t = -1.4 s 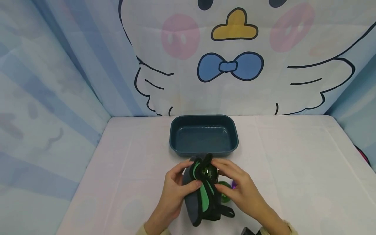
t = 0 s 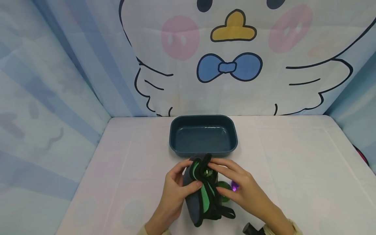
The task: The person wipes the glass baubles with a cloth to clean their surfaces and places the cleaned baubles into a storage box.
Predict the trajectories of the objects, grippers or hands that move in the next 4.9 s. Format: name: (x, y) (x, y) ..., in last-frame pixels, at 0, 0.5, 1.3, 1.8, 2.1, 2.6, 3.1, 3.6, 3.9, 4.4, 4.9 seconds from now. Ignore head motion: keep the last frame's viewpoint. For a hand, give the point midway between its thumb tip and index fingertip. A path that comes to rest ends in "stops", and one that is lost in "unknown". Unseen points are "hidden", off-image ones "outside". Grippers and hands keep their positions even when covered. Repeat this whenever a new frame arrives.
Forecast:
gray and green cloth: (201, 193) (202, 194) (203, 194) (202, 193) (202, 193) (201, 192) (203, 194) (202, 194) (202, 193) (198, 190) (187, 192)
green glass ball: (210, 174) (211, 176) (212, 175) (211, 175) (211, 175) (211, 174) (212, 175) (212, 174) (212, 173) (211, 170) (207, 159)
left hand: (201, 170) (203, 172) (204, 171) (202, 170) (203, 171) (202, 170) (204, 172) (204, 172) (204, 171) (198, 170) (187, 172)
right hand: (213, 175) (214, 174) (214, 174) (211, 176) (211, 173) (213, 174) (213, 175) (214, 172) (214, 171) (214, 167) (212, 156)

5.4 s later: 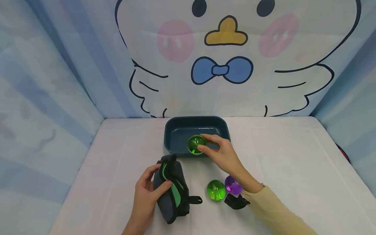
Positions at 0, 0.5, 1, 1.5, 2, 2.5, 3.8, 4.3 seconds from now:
gray and green cloth: (172, 190) (171, 190) (174, 191) (175, 194) (174, 196) (176, 197) (179, 198) (179, 198)
green glass ball: (197, 145) (189, 140) (187, 139) (184, 142) (182, 143) (183, 144) (176, 143) (176, 143)
left hand: (169, 171) (169, 171) (173, 172) (174, 175) (175, 177) (176, 178) stops
right hand: (200, 141) (191, 136) (187, 136) (183, 138) (181, 139) (183, 136) (194, 148) (202, 161)

